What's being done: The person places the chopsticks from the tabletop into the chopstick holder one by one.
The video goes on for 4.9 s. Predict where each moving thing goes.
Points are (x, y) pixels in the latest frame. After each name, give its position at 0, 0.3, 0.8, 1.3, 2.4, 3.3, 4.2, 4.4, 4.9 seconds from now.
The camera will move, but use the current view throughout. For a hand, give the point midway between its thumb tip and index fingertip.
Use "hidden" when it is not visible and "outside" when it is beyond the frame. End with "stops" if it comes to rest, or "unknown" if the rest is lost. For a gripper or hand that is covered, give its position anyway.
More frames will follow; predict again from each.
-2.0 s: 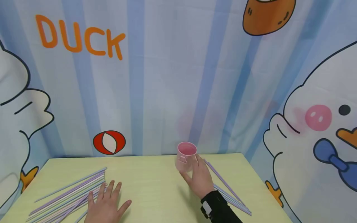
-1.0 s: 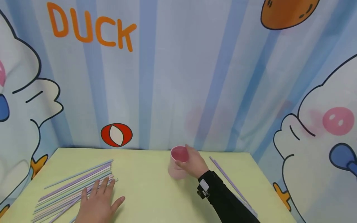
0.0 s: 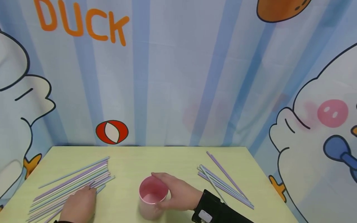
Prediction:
blue chopstick: (99, 190) (99, 191) (97, 179) (97, 176) (132, 166) (139, 178) (144, 177) stops
left hand: (99, 192) (100, 191) (101, 181) (105, 153) (130, 146) (138, 162) (127, 167) (114, 171) (90, 185)

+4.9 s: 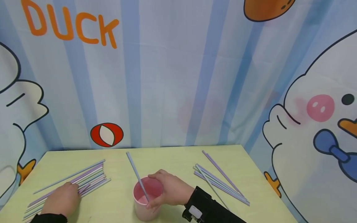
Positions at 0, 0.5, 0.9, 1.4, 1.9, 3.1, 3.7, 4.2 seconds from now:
purple chopstick: (82, 191) (82, 190) (83, 191) (81, 179) (78, 184) (114, 158) (129, 172) (133, 177)
left hand: (86, 188) (83, 188) (84, 189) (85, 181) (88, 161) (109, 140) (125, 151) (132, 160)

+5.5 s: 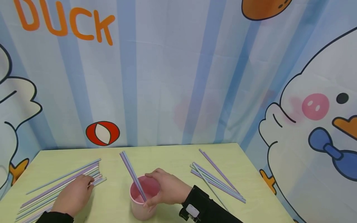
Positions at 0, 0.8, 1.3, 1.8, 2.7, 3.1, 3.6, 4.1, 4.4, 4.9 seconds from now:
pale green chopstick: (97, 183) (97, 183) (93, 191) (96, 196) (85, 180) (93, 159) (104, 154) (118, 163) (123, 168) (128, 175)
left hand: (100, 179) (96, 187) (97, 189) (99, 190) (98, 160) (93, 142) (100, 137) (115, 144) (121, 150) (128, 159)

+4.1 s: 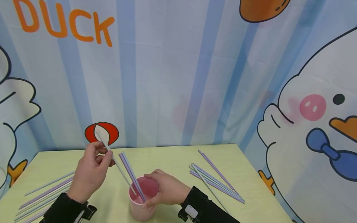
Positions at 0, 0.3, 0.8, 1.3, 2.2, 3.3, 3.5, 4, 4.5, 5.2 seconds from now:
pale green chopstick: (117, 164) (122, 169) (127, 175) (130, 179) stops
purple chopstick: (38, 216) (38, 216) (38, 216) (38, 216) (38, 216) (38, 216) (91, 187) (92, 196) (96, 200) (99, 180)
left hand: (114, 145) (120, 150) (127, 160) (131, 167) (101, 178) (92, 190) (92, 190) (96, 194) (101, 198) (106, 176)

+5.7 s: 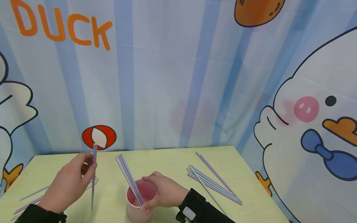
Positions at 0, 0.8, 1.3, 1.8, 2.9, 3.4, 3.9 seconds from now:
purple chopstick: (94, 177) (101, 156) (115, 167) (123, 175) (128, 181) stops
left hand: (102, 159) (99, 142) (113, 149) (122, 158) (121, 174) (94, 184) (88, 189)

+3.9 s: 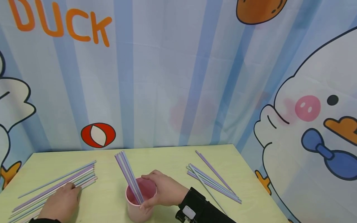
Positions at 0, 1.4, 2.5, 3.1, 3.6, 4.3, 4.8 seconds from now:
pale green chopstick: (85, 184) hidden (92, 172) (93, 163) (103, 156) (119, 171) (124, 177)

